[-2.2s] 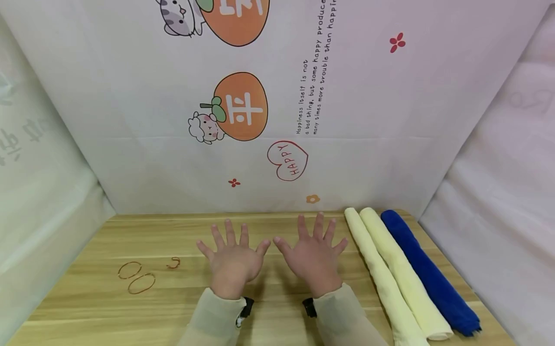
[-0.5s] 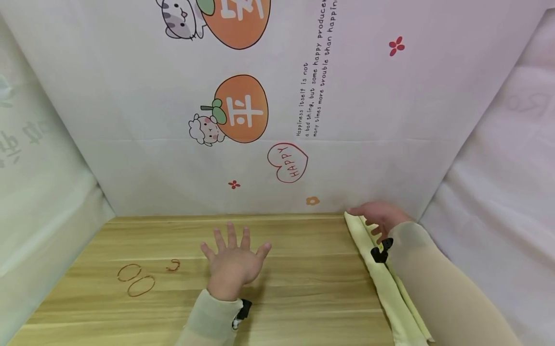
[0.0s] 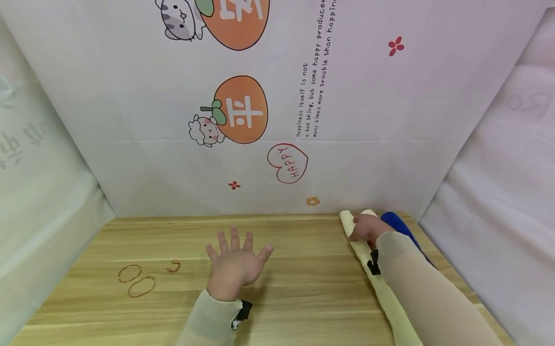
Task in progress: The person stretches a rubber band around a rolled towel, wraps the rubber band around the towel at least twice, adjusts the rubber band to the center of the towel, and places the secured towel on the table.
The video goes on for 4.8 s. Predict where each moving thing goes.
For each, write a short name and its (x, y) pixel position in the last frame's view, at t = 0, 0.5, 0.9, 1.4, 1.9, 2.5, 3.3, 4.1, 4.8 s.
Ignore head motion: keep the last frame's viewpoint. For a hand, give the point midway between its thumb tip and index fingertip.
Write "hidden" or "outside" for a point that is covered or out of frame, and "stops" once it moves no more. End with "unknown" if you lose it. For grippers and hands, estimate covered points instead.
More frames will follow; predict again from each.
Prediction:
rolled pale yellow towel: (378, 282) (366, 279) (344, 250) (326, 254) (322, 254) (319, 255) (319, 253) (338, 234) (335, 252)
right hand: (357, 230) (344, 234) (336, 233) (313, 232) (313, 234) (313, 235) (305, 229) (303, 195) (297, 216)

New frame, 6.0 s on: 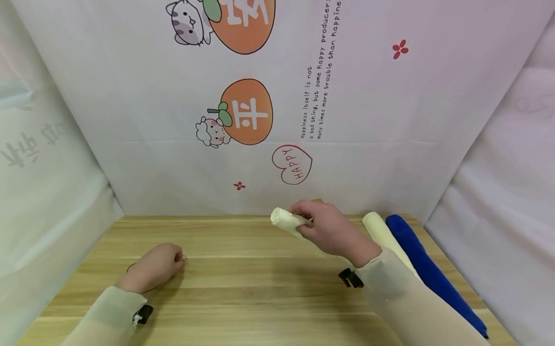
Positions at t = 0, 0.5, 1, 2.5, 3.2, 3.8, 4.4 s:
rolled pale yellow towel: (292, 224) (291, 227) (290, 229) (291, 230) (276, 236) (276, 241) (277, 243)
red rubber band: (184, 259) (195, 242) (211, 236) (232, 236) (258, 238) (269, 241) (270, 243)
left hand: (187, 264) (199, 243) (210, 233) (249, 233) (273, 234) (283, 238) (284, 241)
right hand: (298, 222) (296, 225) (296, 229) (296, 229) (285, 237) (280, 239) (280, 243)

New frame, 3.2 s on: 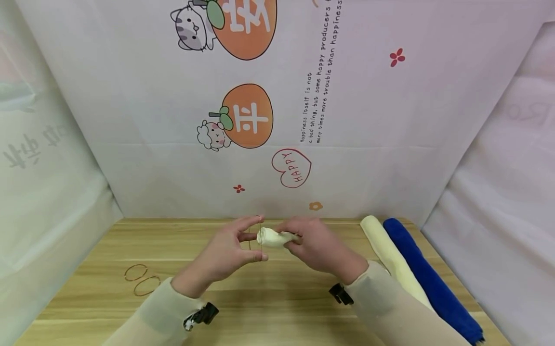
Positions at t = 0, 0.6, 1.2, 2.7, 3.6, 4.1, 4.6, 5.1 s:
rolled pale yellow towel: (276, 238) (276, 243) (277, 245) (275, 249) (267, 246) (274, 235) (313, 254) (309, 258)
red rubber band: (258, 239) (269, 243) (271, 245) (272, 249) (274, 246) (278, 241) (273, 238) (267, 230)
left hand: (273, 235) (283, 240) (284, 243) (276, 252) (274, 249) (271, 264) (263, 250) (252, 223)
right hand: (285, 239) (280, 241) (280, 245) (274, 251) (276, 250) (283, 239) (298, 222) (291, 226)

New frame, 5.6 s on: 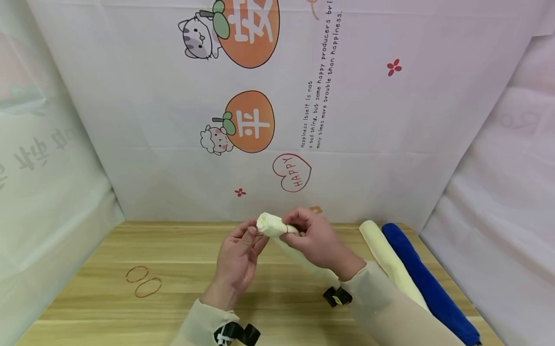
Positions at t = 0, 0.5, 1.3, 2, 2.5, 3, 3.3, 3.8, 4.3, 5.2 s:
rolled pale yellow towel: (304, 260) (276, 236) (273, 245) (285, 244) (281, 252) (282, 253) (282, 254) (283, 253) (287, 254) (300, 274)
red rubber band: (285, 229) (275, 233) (281, 247) (281, 246) (278, 254) stops
left hand: (264, 223) (280, 227) (289, 244) (286, 245) (279, 250) (273, 248) (271, 245) (275, 251) (275, 255) (273, 257)
right hand: (286, 232) (288, 241) (285, 248) (287, 247) (283, 254) (281, 258) (285, 259) (285, 256) (287, 259) (281, 256)

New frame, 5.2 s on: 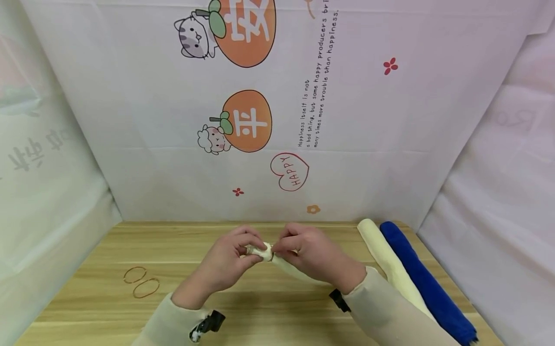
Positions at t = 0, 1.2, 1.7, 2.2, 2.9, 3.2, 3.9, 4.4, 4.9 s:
rolled pale yellow towel: (297, 273) (300, 285) (295, 287) (293, 290) (297, 294) (293, 299) (291, 282) (299, 282) (303, 294)
red rubber band: (272, 255) (274, 266) (265, 261) (267, 262) (270, 268) (270, 265) (275, 258) (274, 262) (273, 266)
left hand: (271, 256) (264, 257) (260, 251) (257, 248) (265, 254) (259, 249) (269, 247) (266, 262) (266, 256)
right hand: (278, 255) (288, 265) (275, 264) (282, 267) (281, 270) (286, 275) (290, 263) (279, 261) (277, 266)

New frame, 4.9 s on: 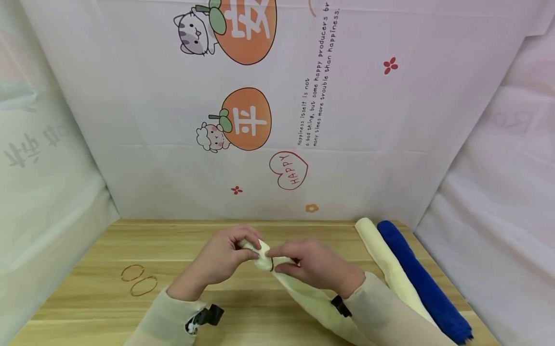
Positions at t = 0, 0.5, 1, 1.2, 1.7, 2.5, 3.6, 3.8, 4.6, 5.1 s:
rolled pale yellow towel: (302, 293) (301, 299) (299, 298) (297, 297) (287, 296) (282, 247) (291, 280) (292, 281) (289, 285) (288, 280)
red rubber band: (272, 264) (276, 273) (274, 270) (274, 269) (274, 268) (270, 245) (269, 265) (270, 266) (271, 272) (273, 264)
left hand: (266, 254) (267, 258) (262, 254) (259, 251) (250, 245) (254, 240) (254, 249) (256, 250) (253, 248) (237, 240)
right hand: (276, 265) (285, 271) (283, 268) (285, 269) (284, 271) (290, 248) (273, 261) (278, 265) (279, 268) (292, 268)

